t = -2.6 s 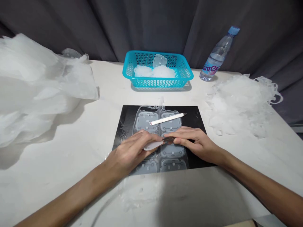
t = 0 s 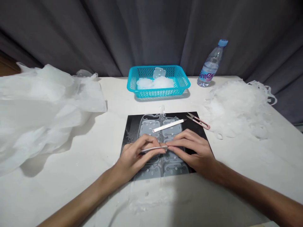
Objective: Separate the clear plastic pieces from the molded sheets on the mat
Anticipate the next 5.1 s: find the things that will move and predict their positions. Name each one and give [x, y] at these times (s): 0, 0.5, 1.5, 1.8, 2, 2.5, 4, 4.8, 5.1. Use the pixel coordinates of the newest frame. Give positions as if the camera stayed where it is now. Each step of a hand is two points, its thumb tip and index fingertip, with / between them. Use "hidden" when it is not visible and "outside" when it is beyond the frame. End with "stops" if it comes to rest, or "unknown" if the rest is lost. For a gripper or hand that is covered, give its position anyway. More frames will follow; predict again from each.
pink thread snips: [198, 121] [198, 121] [198, 121] [198, 121] [198, 121] [196, 118] [176, 149] [178, 145] [190, 119]
left hand: [161, 152]/[157, 148] [156, 155]/[155, 149] [161, 156]/[165, 151] [162, 156]/[165, 152] [161, 156]/[167, 152] stops
right hand: [171, 147]/[166, 146] [171, 154]/[164, 152] [172, 152]/[168, 152] [172, 151]/[170, 151] [184, 131]/[185, 122] [199, 117]/[196, 121] [178, 148]/[169, 150] [179, 144]/[182, 157] [192, 119]/[185, 121]

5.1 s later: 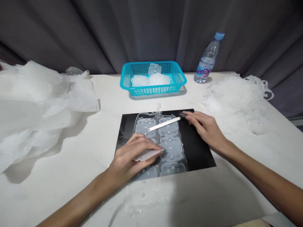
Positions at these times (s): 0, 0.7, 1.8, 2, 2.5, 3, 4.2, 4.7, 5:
clear plastic piece: [148, 154] [154, 153] [156, 142] [155, 142] [158, 139] [160, 144] [157, 158] [150, 70] hidden
pink thread snips: [187, 117] [194, 115] stops
left hand: [159, 155]/[164, 151] [162, 147]/[162, 148] [120, 121]/[161, 128] [120, 120]/[161, 129] [152, 144]/[157, 131] [162, 142]/[165, 132] [164, 154]/[172, 142] [148, 70]/[147, 64] [156, 116]/[157, 106]
right hand: [188, 117]/[182, 119] [177, 138]/[174, 124] [169, 151]/[161, 150] [170, 150]/[161, 148] [172, 144]/[164, 140] [170, 146]/[162, 144] [172, 150]/[161, 145] [176, 129]/[167, 122] [179, 125]/[175, 124]

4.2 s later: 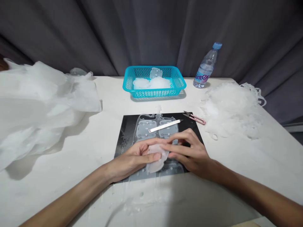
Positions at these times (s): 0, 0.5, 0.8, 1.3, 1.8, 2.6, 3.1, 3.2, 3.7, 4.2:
clear plastic piece: [157, 158] [153, 75] hidden hidden hidden hidden hidden hidden hidden hidden
white craft knife: [165, 125] [165, 125] [169, 125] [175, 122] [193, 141] [183, 149] [190, 145] [190, 141] [186, 143] [187, 143]
left hand: [164, 154]/[171, 143] [151, 75]/[150, 69] [157, 118]/[158, 109] [159, 153]/[165, 135] [167, 144]/[168, 128] stops
right hand: [171, 151]/[161, 146] [175, 131]/[166, 124] [179, 127]/[174, 126] [185, 122]/[185, 124] [175, 136]/[172, 136] [170, 141]/[167, 144] [174, 140]/[171, 142] [174, 140]/[172, 141] [172, 140]/[169, 141] [172, 141]/[169, 141]

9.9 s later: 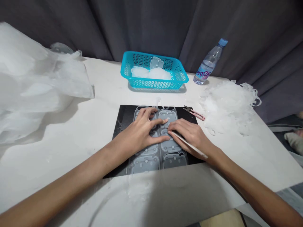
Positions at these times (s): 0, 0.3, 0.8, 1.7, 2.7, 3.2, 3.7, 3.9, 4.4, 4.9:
white craft knife: [189, 145] [197, 136] [198, 132] [199, 132] [198, 133] [198, 135] [189, 136] [187, 134] [195, 106] [193, 121]
clear plastic piece: [168, 118] [168, 118] [168, 118] [168, 118] [168, 118] [168, 118] [168, 118] [168, 118] [172, 107] [162, 115]
left hand: [168, 138]/[166, 122] [168, 138]/[166, 121] [170, 134]/[169, 123] [170, 136]/[169, 119] [170, 135]/[168, 119] [170, 135]/[168, 120] [170, 134]/[167, 116] [171, 134]/[164, 112] [172, 136]/[161, 105] [161, 104]/[164, 125]
right hand: [172, 133]/[168, 134] [176, 133]/[174, 133] [178, 132]/[176, 131] [180, 131]/[177, 132] [182, 130]/[178, 132] [180, 132]/[176, 133] [173, 132]/[167, 130] [172, 133]/[164, 126] [179, 98]/[176, 101] [168, 119]/[161, 119]

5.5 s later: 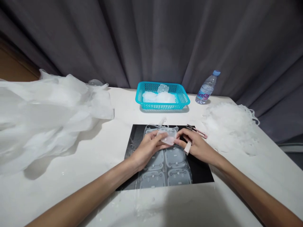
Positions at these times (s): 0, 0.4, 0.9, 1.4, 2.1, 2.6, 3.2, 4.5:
white craft knife: [188, 146] [186, 145] [192, 134] [172, 135] [181, 128] [180, 128] [180, 132] [178, 125]
clear plastic piece: [167, 136] [167, 138] [169, 144] [173, 149] [175, 147] [173, 146] [171, 148] [167, 143]
left hand: [172, 134]/[171, 136] [176, 139]/[172, 139] [175, 139]/[171, 146] [173, 143]/[170, 154] [172, 146]/[168, 156] [173, 145]/[170, 147] [174, 145]/[172, 145] [169, 139]/[167, 139]
right hand: [174, 141]/[176, 141] [178, 138]/[177, 139] [180, 128]/[178, 128] [171, 139]/[172, 138] [175, 139]/[176, 140] [176, 139]/[175, 140] [174, 141]/[173, 141] [172, 130]/[174, 136]

